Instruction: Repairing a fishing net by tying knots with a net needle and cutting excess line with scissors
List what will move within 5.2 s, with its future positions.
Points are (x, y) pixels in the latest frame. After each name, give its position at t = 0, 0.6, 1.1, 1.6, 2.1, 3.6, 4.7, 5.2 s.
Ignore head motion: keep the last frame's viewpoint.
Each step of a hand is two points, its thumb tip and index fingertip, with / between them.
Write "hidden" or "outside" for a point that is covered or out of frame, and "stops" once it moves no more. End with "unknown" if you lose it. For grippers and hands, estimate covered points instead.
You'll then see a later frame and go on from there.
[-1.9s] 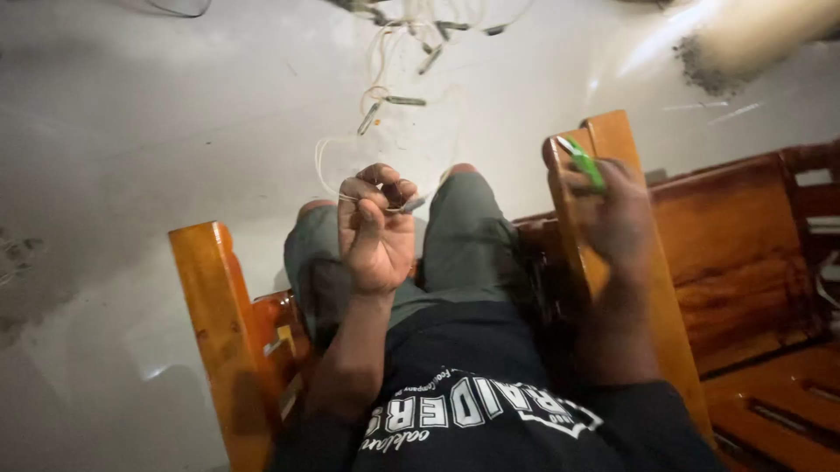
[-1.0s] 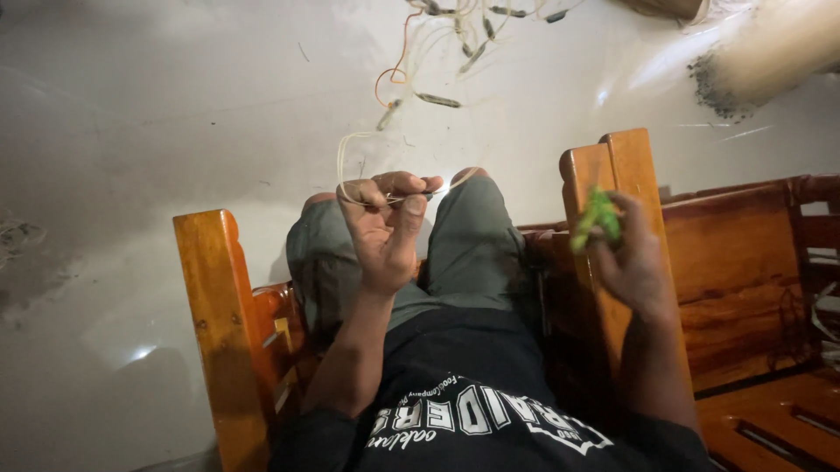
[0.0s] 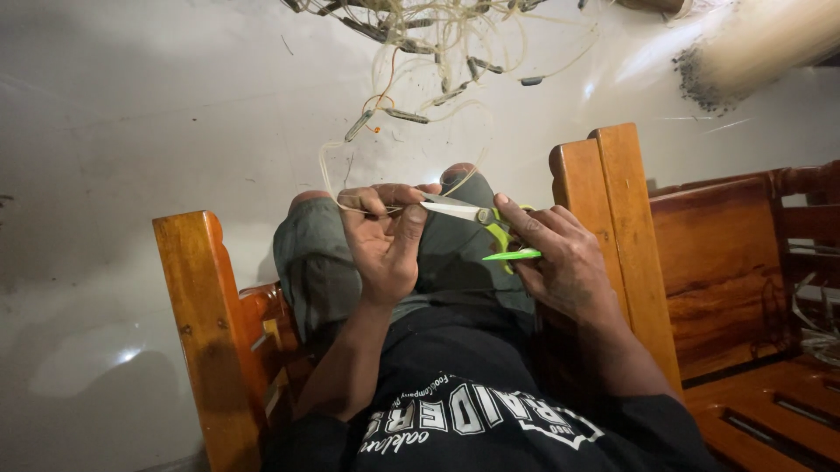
green-handled scissors: (488, 216) (489, 216) (504, 204) (494, 200) (478, 209) (480, 204) (482, 187) (482, 194)
green plastic net needle: (517, 256) (519, 254) (531, 244) (521, 239) (510, 247) (524, 237) (514, 222) (515, 220)
fishing net with weighted line: (409, 205) (409, 204) (400, 198) (403, 209) (390, 208) (390, 206) (392, 203) (400, 212)
left hand: (417, 207)/(384, 212) (415, 205)/(382, 213) (398, 198)/(364, 202) (410, 211)/(373, 215) (394, 201)/(359, 227) (358, 216)/(368, 211) (406, 203)/(383, 209) (411, 211)/(391, 221)
right hand: (511, 252)/(500, 205) (520, 244)/(499, 201) (521, 238)/(516, 184) (512, 212)/(512, 176) (505, 229)/(493, 189) (510, 221)/(491, 175) (537, 186)/(505, 153) (559, 176)/(504, 152)

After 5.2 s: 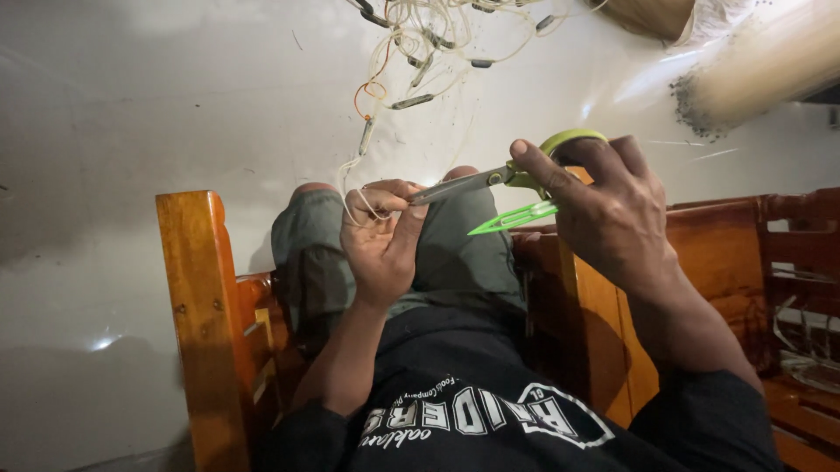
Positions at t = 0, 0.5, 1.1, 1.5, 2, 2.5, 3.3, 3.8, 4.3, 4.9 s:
green-handled scissors: (505, 176) (507, 220) (619, 228) (626, 266) stops
green plastic net needle: (522, 216) (534, 249) (631, 226) (664, 217) (591, 192) (529, 210) (646, 192) (690, 274) (612, 278) (495, 284)
fishing net with weighted line: (411, 202) (415, 225) (377, 218) (387, 243) (392, 252) (425, 262) (371, 212) (387, 239) (370, 237) (438, 269)
left hand: (421, 202)/(401, 210) (429, 226)/(407, 226) (340, 206)/(340, 203) (355, 248)/(353, 242) (389, 263)/(359, 255) (427, 265)/(391, 276) (369, 216)/(323, 221) (384, 237)/(344, 230) (365, 233)/(326, 227) (442, 268)/(407, 276)
right hand: (567, 176)/(517, 149) (572, 199)/(527, 173) (626, 241)/(634, 225) (634, 242)/(661, 227) (713, 210)/(532, 147) (681, 194)/(527, 164) (729, 174)/(690, 139) outside/(830, 292) unknown

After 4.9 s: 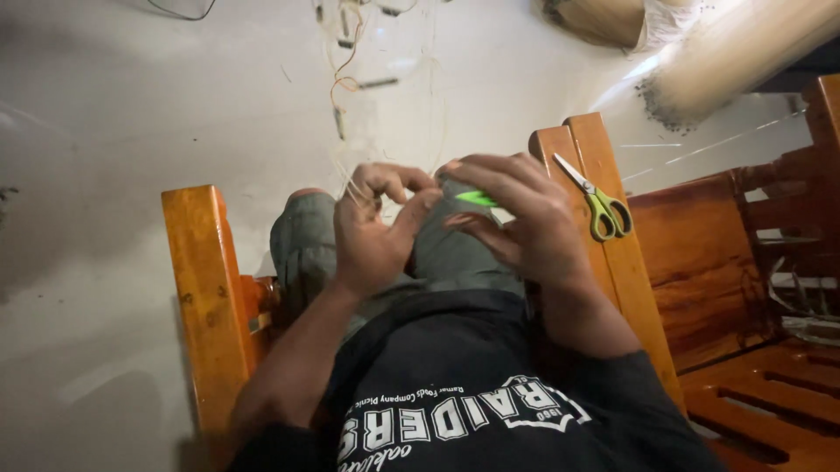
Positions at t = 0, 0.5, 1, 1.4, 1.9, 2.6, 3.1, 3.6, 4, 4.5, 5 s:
green plastic net needle: (480, 199) (533, 201) (510, 209) (502, 214) (500, 215) (506, 183) (436, 211) (422, 384) (432, 236) (456, 251) (422, 266)
fishing net with weighted line: (428, 193) (450, 198) (435, 205) (431, 209) (431, 210) (420, 218) (405, 223) (398, 202) (400, 215) (389, 197) (380, 192)
left hand: (432, 192)/(400, 201) (438, 206)/(415, 207) (421, 219)/(402, 221) (417, 224)/(399, 225) (419, 224)/(401, 228) (417, 230)/(390, 234) (427, 232)/(401, 226) (391, 209)/(367, 215) (390, 215)/(362, 224) (387, 202)/(360, 212) (367, 189)/(334, 205)
right hand: (446, 220)/(451, 168) (477, 199)/(477, 194) (454, 207)/(457, 204) (446, 212)/(446, 207) (443, 212)/(444, 204) (451, 196)/(447, 174) (417, 241)/(407, 260) (447, 375)/(435, 376) (444, 239)/(432, 227) (479, 269)/(457, 261) (440, 271)/(424, 271)

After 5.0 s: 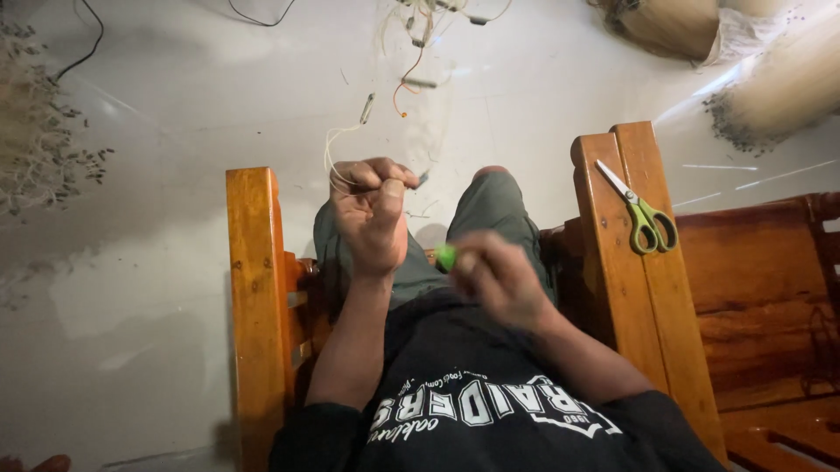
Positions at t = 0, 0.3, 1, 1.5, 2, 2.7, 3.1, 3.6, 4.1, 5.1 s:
green plastic net needle: (446, 257) (452, 200) (476, 199) (510, 219) (459, 223) (464, 313) (453, 174) (456, 173) (436, 258) (511, 237)
fishing net with weighted line: (413, 184) (425, 201) (435, 198) (417, 176) (424, 186) (389, 173) (392, 191) (402, 207) (416, 221) (413, 203)
left hand: (402, 180)/(370, 192) (420, 200)/(390, 204) (436, 197)/(412, 202) (409, 177)/(386, 184) (414, 186)/(389, 191) (404, 192)/(362, 175) (385, 239)/(367, 190) (377, 249)/(393, 204) (385, 277)/(410, 222) (410, 210)/(379, 203)
right hand: (464, 263)/(448, 262) (466, 208)/(456, 192) (484, 215)/(457, 196) (493, 233)/(486, 215) (447, 231)/(458, 250) (451, 306)/(465, 309) (459, 173)/(454, 163) (443, 194)/(442, 172) (428, 284)/(419, 306) (470, 256)/(444, 244)

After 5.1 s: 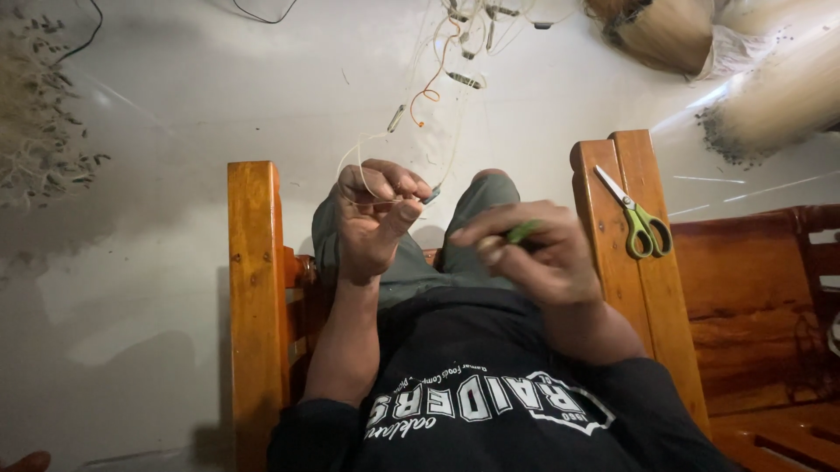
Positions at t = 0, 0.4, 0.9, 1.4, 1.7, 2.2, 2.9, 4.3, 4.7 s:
green plastic net needle: (522, 233) (591, 252) (496, 288) (432, 273) (449, 185) (446, 194) (478, 336) (623, 353) (580, 336)
fishing net with weighted line: (421, 199) (424, 198) (419, 184) (411, 195) (411, 201) (423, 207) (451, 194) (433, 190) (427, 175)
left hand: (419, 206)/(388, 198) (430, 204)/(387, 204) (422, 174)/(405, 147) (403, 203)/(386, 180) (398, 202)/(382, 194) (406, 197)/(396, 187) (427, 202)/(425, 192) (431, 188)/(399, 194) (425, 162)/(403, 143)
right hand: (482, 251)/(456, 239) (524, 255)/(501, 260) (459, 305)/(440, 289) (456, 274)/(445, 267) (466, 185)/(469, 180) (457, 188)/(460, 179) (476, 365)/(471, 361) (561, 351)/(535, 349) (521, 334)/(509, 335)

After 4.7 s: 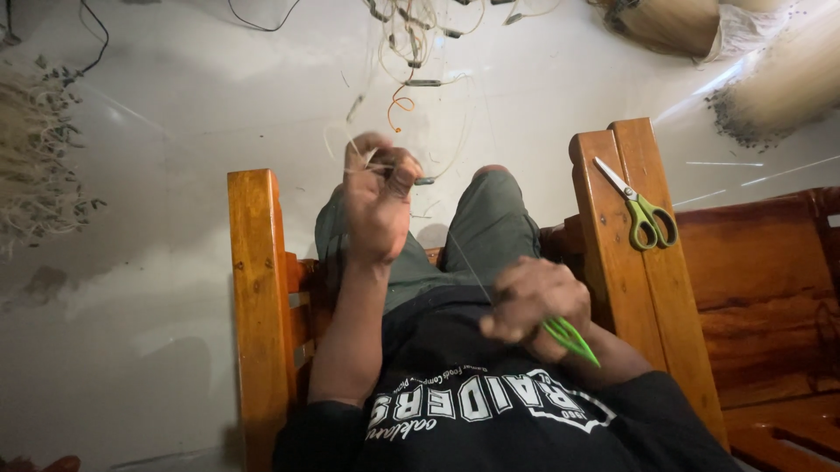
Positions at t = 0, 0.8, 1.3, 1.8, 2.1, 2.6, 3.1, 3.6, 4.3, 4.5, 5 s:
green plastic net needle: (566, 336) (433, 159) (445, 144) (679, 247) (480, 199) (552, 222) (488, 211) (426, 186) (486, 214) (468, 253) (462, 300)
fishing net with weighted line: (412, 180) (402, 172) (430, 180) (397, 174) (349, 185) (342, 179) (371, 188) (392, 196) (399, 178) (399, 185) (396, 194)
left hand: (409, 166)/(387, 149) (373, 179)/(370, 172) (403, 186)/(402, 185) (376, 178)/(368, 184) (332, 182)/(313, 185) (331, 178)/(300, 180) (386, 223)/(337, 185) (356, 189)/(372, 196) (373, 183)/(367, 186) (371, 191)/(364, 192) (381, 193)/(357, 200)
right hand: (506, 335)/(496, 336) (449, 174)/(445, 155) (460, 157)/(460, 127) (563, 234)/(610, 195) (478, 228)/(472, 220) (536, 234)/(516, 212) (496, 197)/(467, 193) (434, 193)/(437, 162) (472, 224)/(462, 208) (456, 251)/(442, 237) (444, 293)/(427, 287)

